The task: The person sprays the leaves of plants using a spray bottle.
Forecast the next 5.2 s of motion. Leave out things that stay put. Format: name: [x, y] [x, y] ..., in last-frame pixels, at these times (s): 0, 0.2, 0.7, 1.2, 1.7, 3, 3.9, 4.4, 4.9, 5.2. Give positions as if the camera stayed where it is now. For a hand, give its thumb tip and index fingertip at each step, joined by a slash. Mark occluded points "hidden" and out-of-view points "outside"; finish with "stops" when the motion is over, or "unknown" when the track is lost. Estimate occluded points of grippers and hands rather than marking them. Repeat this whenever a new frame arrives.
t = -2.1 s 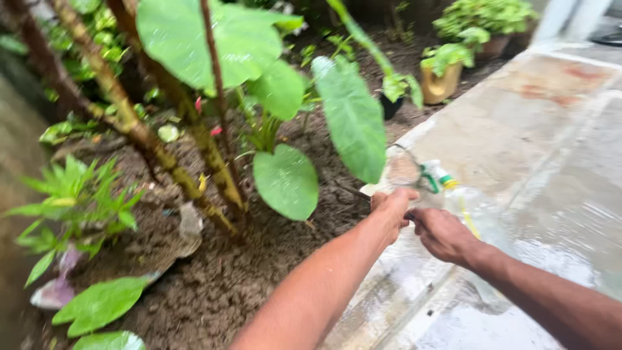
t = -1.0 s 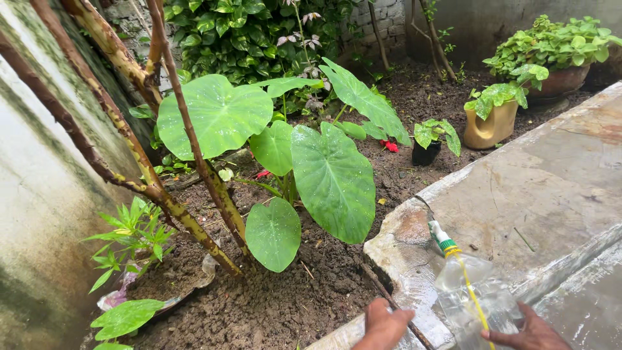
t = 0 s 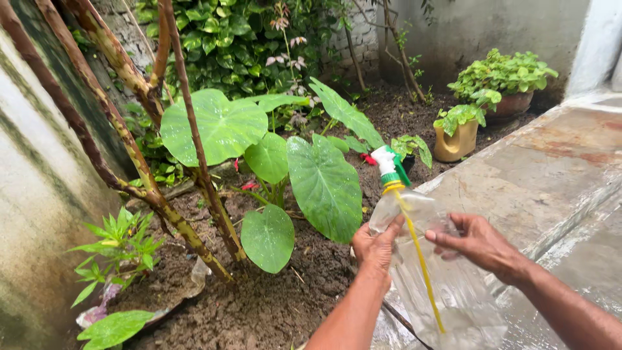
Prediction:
clear plastic spray bottle with green and white trigger: [430, 267] [424, 256] [344, 236] [335, 240] [339, 246] [336, 262] [337, 260] [337, 260] [338, 236] [343, 247]
left hand: [405, 220]/[395, 219] [392, 202]/[388, 201] [335, 213]/[334, 206] [328, 223]/[315, 210] [334, 244]/[315, 219] [339, 260]/[333, 227] [336, 258]/[334, 220] [335, 257]/[336, 225] [337, 258]/[335, 244] [343, 259]/[340, 253]
right hand: [424, 236]/[432, 237] [410, 198]/[417, 199] [330, 164]/[333, 160] [356, 167]/[368, 178] [333, 197]/[331, 179] [321, 209]/[311, 191] [325, 203]/[321, 188] [323, 200]/[320, 184] [338, 191]/[337, 177] [337, 178]/[339, 182]

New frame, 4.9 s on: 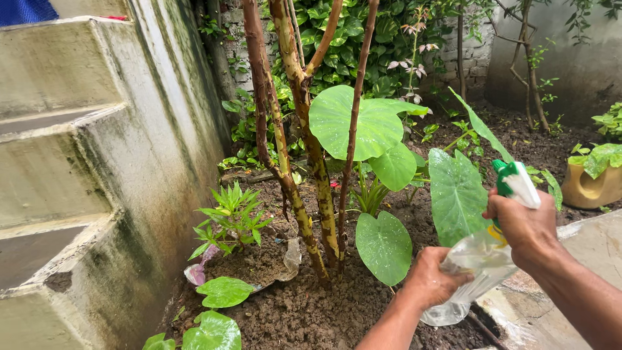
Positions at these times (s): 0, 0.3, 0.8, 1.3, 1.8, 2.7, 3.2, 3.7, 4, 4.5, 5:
clear plastic spray bottle with green and white trigger: [478, 261] [482, 274] [482, 286] [476, 292] [480, 295] [470, 282] [471, 283] [469, 284] [470, 285] [473, 285] [476, 255]
left hand: [474, 284]/[466, 267] [478, 287]/[470, 279] [478, 292]/[475, 275] [474, 296]/[470, 275] [470, 300]/[471, 285] [467, 292]/[467, 277] [466, 289]/[465, 278] [466, 290]/[466, 278] [466, 293]/[464, 279] [467, 295]/[463, 280] [459, 279]/[462, 268]
right hand: [493, 211]/[489, 194] [492, 196]/[489, 200] [479, 197]/[486, 202] [482, 201]/[492, 215] [482, 211]/[488, 225] [480, 197]/[486, 207] [473, 199]/[484, 205] [469, 203]/[480, 203] [472, 204]/[481, 200] [472, 203]/[481, 197] [468, 197]/[479, 204]

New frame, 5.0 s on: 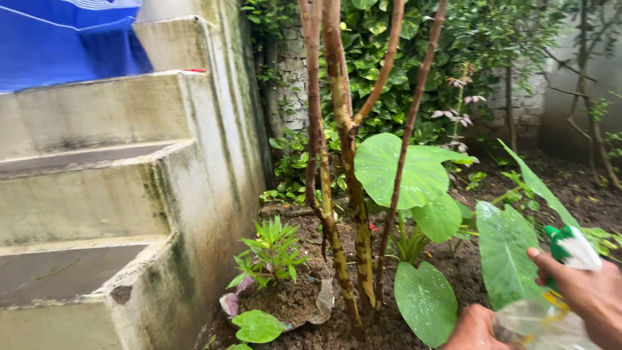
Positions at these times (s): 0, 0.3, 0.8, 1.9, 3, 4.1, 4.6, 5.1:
clear plastic spray bottle with green and white trigger: [544, 326] [538, 335] outside outside outside [481, 349] outside [484, 344]
left hand: outside/[527, 339] [524, 346]/[524, 334] outside outside [437, 336]/outside [381, 331]/outside [391, 327]/outside [390, 327]/outside
right hand: [531, 258]/[544, 267] [530, 257]/[540, 256] [545, 266]/[554, 270] [507, 291]/[519, 308] [613, 269]/[596, 293] [533, 266]/[537, 274] [561, 267]/[563, 282] [536, 252]/[543, 265]

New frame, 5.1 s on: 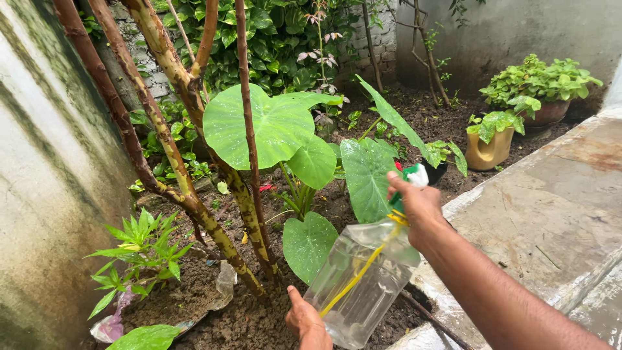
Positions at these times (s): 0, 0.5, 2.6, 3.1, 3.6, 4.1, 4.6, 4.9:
clear plastic spray bottle with green and white trigger: [364, 272] [371, 270] [347, 263] [370, 269] [402, 276] [407, 269] [394, 284] [397, 296]
left hand: [288, 287]/[306, 302] [294, 286]/[314, 300] [287, 294]/[312, 305] [303, 295]/[326, 308] [390, 278]/[377, 282] [397, 291]/[392, 275] [390, 294]/[386, 278] [391, 302]/[388, 282]
right hand: [389, 179]/[397, 189] [396, 178]/[400, 187] [340, 186]/[349, 199] [368, 182]/[375, 194] [365, 214]/[374, 214] [377, 208]/[392, 218] [357, 224]/[363, 209] [358, 227]/[372, 223]

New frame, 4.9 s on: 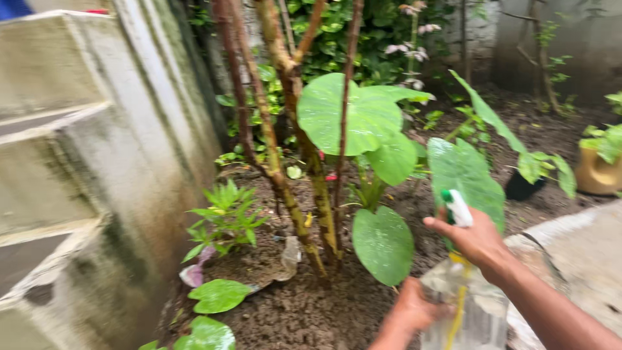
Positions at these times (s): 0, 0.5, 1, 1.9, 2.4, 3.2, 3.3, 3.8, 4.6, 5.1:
clear plastic spray bottle with green and white trigger: [463, 303] [465, 309] [457, 296] [443, 281] [434, 273] [444, 249] [442, 253] [418, 276] [394, 275] [400, 273]
left hand: [454, 309]/[453, 287] [484, 281]/[464, 288] [482, 270]/[465, 270] [473, 265]/[446, 247] [464, 266]/[440, 248] [452, 251]/[432, 231] [445, 252]/[428, 228] [420, 263]/[409, 257] [384, 275]/[375, 275] [392, 268]/[383, 268]
right hand: [429, 224]/[443, 224] [506, 218]/[501, 229] [511, 197]/[513, 207] [512, 192]/[510, 196] [508, 194]/[500, 204] [496, 171]/[499, 175] [495, 171]/[495, 176] [454, 196]/[457, 204] [404, 205]/[413, 214] [417, 191]/[419, 201]

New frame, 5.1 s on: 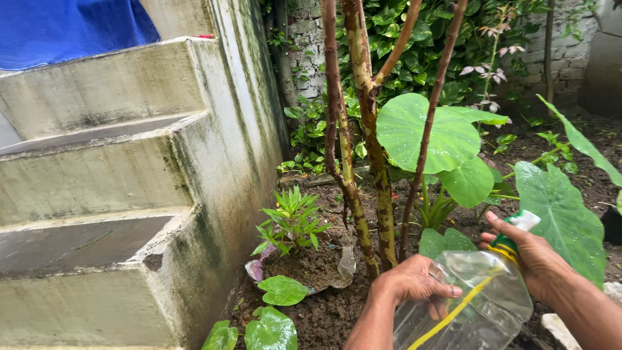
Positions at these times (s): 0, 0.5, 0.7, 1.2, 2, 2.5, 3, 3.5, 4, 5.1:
clear plastic spray bottle with green and white trigger: [466, 301] [467, 298] [467, 298] [467, 298] [469, 302] [471, 305] [477, 303] [483, 311] [490, 322] [488, 322]
left hand: [459, 294]/[447, 294] [462, 290]/[449, 292] [459, 288]/[455, 287] [459, 288]/[452, 285] [462, 287]/[450, 281] [464, 285]/[457, 281] [472, 283]/[462, 274] [480, 290]/[467, 287] [487, 308]/[477, 298] [466, 338]/[456, 310]
right hand: [492, 217]/[492, 230] [507, 216]/[496, 222] [505, 217]/[494, 220] [505, 218]/[495, 222] [509, 214]/[499, 218] [516, 210]/[504, 212] [521, 207]/[511, 209] [521, 214]/[515, 218] [521, 220]/[530, 230] [462, 252]/[482, 264]

